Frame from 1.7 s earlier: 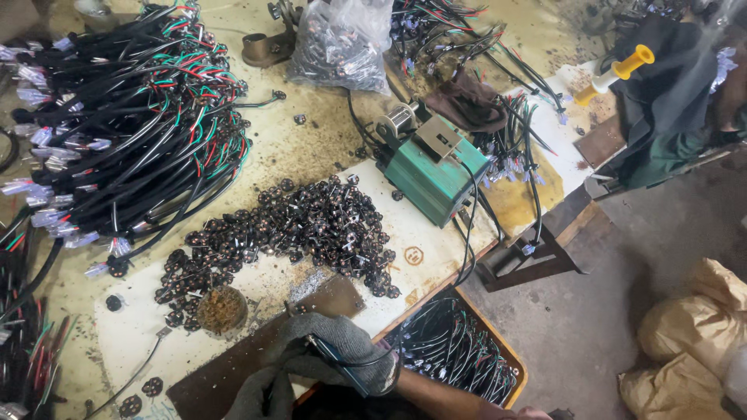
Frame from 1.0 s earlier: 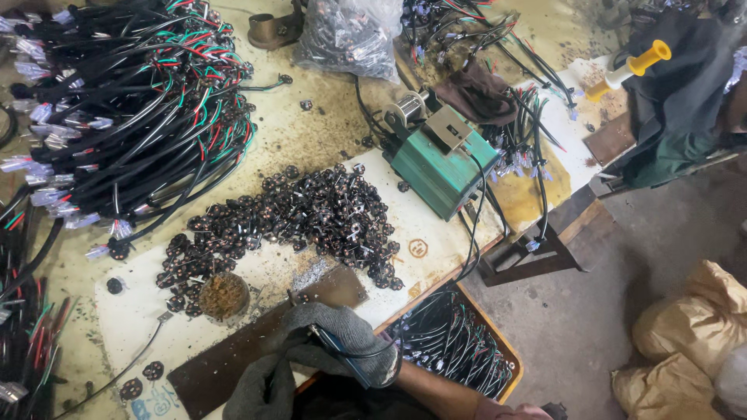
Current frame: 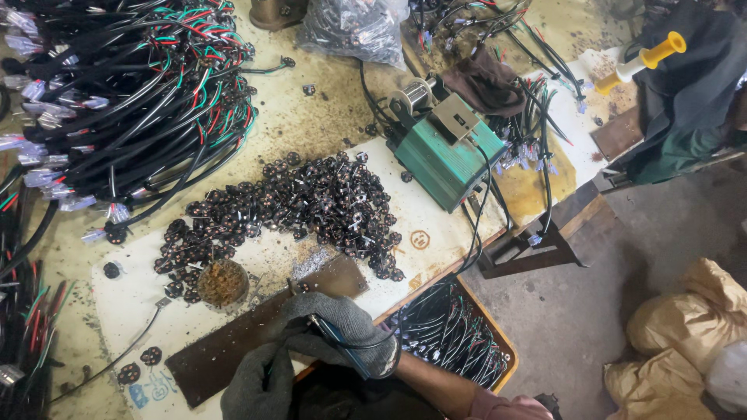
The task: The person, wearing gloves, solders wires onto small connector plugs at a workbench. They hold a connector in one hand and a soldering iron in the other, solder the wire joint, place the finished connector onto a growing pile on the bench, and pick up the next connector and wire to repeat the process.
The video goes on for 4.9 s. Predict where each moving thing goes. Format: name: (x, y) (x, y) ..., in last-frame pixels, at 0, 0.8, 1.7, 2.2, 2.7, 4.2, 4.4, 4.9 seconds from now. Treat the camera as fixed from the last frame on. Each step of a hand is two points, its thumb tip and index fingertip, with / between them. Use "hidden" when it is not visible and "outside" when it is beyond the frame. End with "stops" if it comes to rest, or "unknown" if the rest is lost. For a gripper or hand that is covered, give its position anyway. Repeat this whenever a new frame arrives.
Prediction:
blue-handled soldering iron: (330, 331) (329, 330) (359, 319) (366, 321) (363, 326) (351, 307) (361, 330) (362, 326)
small round black connector: hidden hidden (299, 285) (299, 285) (299, 285) (285, 309) stops
left hand: (285, 354)/(275, 347) (282, 356)/(275, 347) (302, 354)/(303, 350) (311, 363)/(302, 352) (308, 365)/(300, 358) (281, 327)/(278, 317) (284, 322)/(279, 313) (287, 321)/(279, 316)
right hand: (299, 342)/(291, 317) (296, 340)/(291, 314) (321, 342)/(318, 313) (333, 348)/(339, 314) (329, 346)/(329, 317) (317, 316)/(310, 302) (337, 320)/(331, 313) (338, 323)/(333, 313)

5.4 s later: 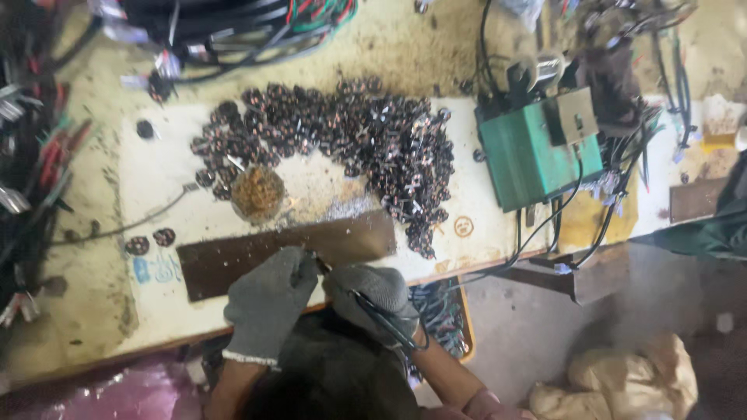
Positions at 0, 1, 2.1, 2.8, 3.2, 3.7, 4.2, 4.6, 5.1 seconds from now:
blue-handled soldering iron: (364, 302) (391, 267) (372, 298) (356, 310) (361, 309) (427, 298) (394, 288) (370, 294) (357, 294)
small round black connector: (312, 255) (322, 260) (311, 267) (309, 266) (309, 263) (308, 272) (315, 273) (321, 271) (314, 273)
left hand: (312, 265)/(302, 263) (319, 263)/(302, 260) (310, 281)/(305, 272) (307, 281)/(304, 271) (307, 278)/(304, 267) (305, 285)/(298, 282) (313, 285)/(305, 284) (312, 286)/(306, 281) (309, 291)/(303, 280)
right hand: (343, 292)/(339, 285) (362, 245)/(358, 237) (346, 292)/(344, 276) (335, 305)/(335, 291) (344, 304)/(343, 291) (402, 296)/(393, 276) (384, 288)/(383, 287) (352, 274)/(346, 272) (338, 282)/(331, 263)

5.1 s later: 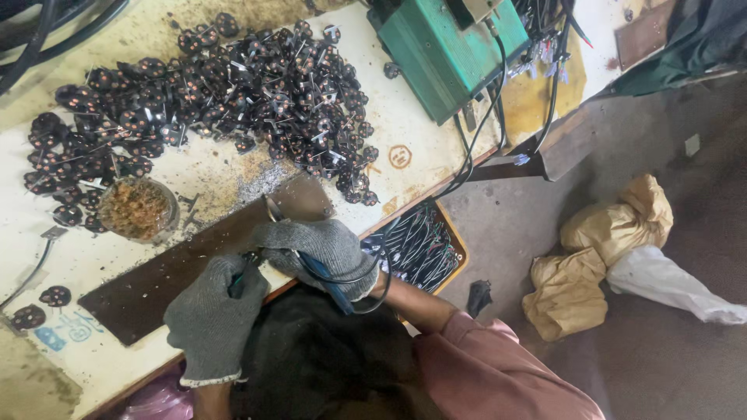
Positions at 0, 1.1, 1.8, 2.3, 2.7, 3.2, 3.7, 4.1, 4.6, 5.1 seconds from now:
blue-handled soldering iron: (308, 259) (313, 252) (301, 284) (303, 263) (313, 250) (306, 250) (305, 237) (316, 232) (296, 263) (290, 262)
black cable with red and green wires: (237, 283) (206, 280) (241, 281) (232, 276) (228, 265) (234, 268) (144, 263) (56, 214) (242, 282) (235, 260)
small round black connector: (252, 257) (208, 267) (237, 265) (226, 260) (225, 250) (233, 250) (130, 246) (34, 198) (245, 256) (235, 248)
left hand: (256, 275)/(243, 268) (216, 281)/(212, 275) (238, 304)/(232, 288) (237, 292)/(231, 286) (234, 283)/(227, 276) (238, 282)/(235, 277) (155, 257)/(150, 260) (86, 218)/(71, 225) (251, 299)/(248, 288) (235, 274)/(223, 266)
right hand: (284, 255)/(268, 238) (267, 259)/(256, 241) (275, 282)/(270, 263) (261, 281)/(261, 249) (271, 266)/(267, 230) (262, 263)/(260, 242) (257, 252)/(253, 226) (272, 227)/(278, 214) (266, 268)/(250, 242) (261, 262)/(243, 238)

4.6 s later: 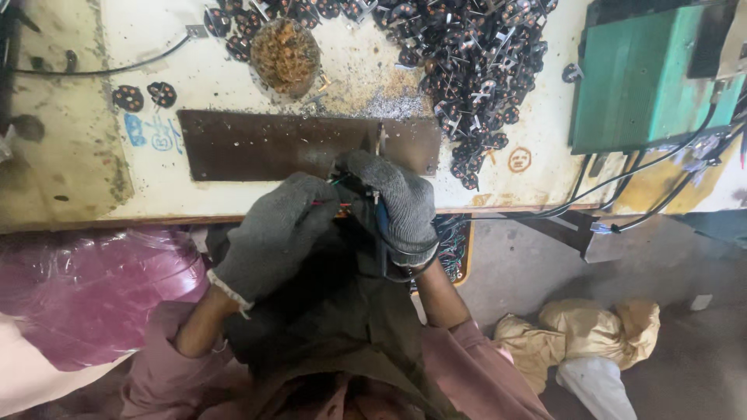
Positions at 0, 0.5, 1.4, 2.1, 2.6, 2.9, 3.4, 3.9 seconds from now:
blue-handled soldering iron: (381, 208) (376, 203) (396, 233) (388, 228) (377, 228) (385, 221) (387, 217) (459, 265)
black cable with red and green wires: (323, 195) (331, 171) (327, 173) (321, 172) (316, 172) (316, 173) (319, 165) hidden
small round black connector: (340, 173) (338, 160) (335, 164) (334, 166) (336, 158) (335, 158) (336, 155) (335, 170)
left hand: (323, 214)/(325, 203) (325, 184)/(322, 170) (326, 169)/(320, 168) (328, 172)/(324, 167) (332, 167)/(321, 164) (328, 163)/(319, 166) (330, 159)/(320, 162) (330, 177)/(323, 164)
right hand: (349, 195)/(354, 163) (347, 186)/(351, 156) (373, 213)/(371, 193) (359, 210)/(365, 195) (354, 206)/(357, 193) (357, 199)/(362, 193) (366, 197)/(371, 185) (432, 239)/(413, 224)

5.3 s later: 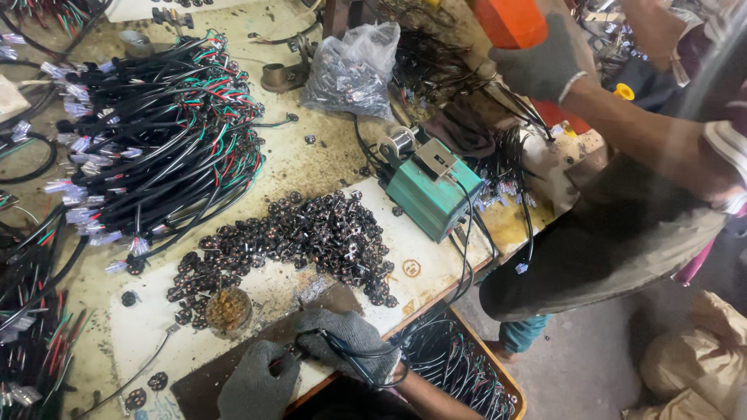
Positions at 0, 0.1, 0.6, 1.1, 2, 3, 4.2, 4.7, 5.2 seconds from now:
blue-handled soldering iron: (337, 344) (337, 344) (338, 345) (334, 345) (334, 343) (333, 344) (365, 326) (336, 341) (345, 324)
right hand: (310, 349)/(301, 329) (313, 349)/(301, 327) (310, 348)/(303, 332) (316, 347)/(305, 325) (307, 340)/(300, 322) (315, 348)/(304, 329) (336, 318)/(325, 304) (305, 339)/(300, 324) (317, 310)/(312, 299)

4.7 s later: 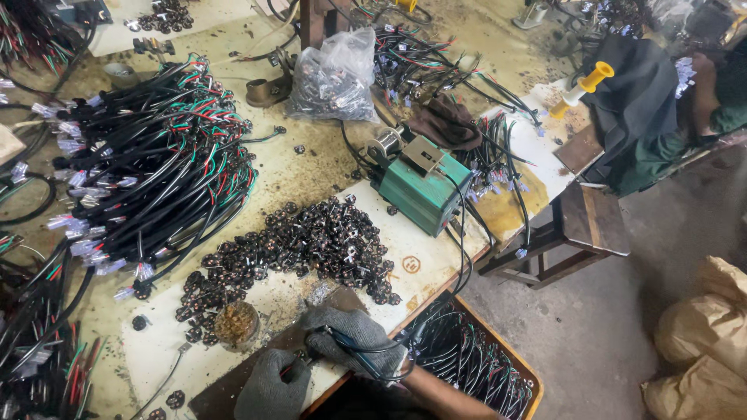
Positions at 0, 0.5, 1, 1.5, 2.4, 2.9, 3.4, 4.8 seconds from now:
blue-handled soldering iron: (344, 341) (350, 323) (307, 306) (315, 301) (340, 330) (361, 341) (340, 345) (366, 327)
black cable with red and green wires: (289, 367) (285, 371) (273, 375) (275, 375) (276, 377) (286, 366) (306, 352) hidden
small round black connector: (303, 356) (296, 357) (286, 362) (283, 368) (289, 363) (298, 352) hidden hidden
left hand: (303, 363)/(292, 360) (298, 364)/(285, 362) (292, 369)/(282, 364) (308, 366)/(299, 368) (292, 377)/(281, 367) (298, 361)/(290, 358) (308, 367)/(295, 356) outside
right hand: (314, 341)/(308, 328) (322, 311)/(316, 301) (296, 303)/(277, 280) (305, 303)/(294, 283) (330, 330)/(306, 306) (341, 334)/(326, 325) (324, 340)/(319, 319) (334, 335)/(328, 332)

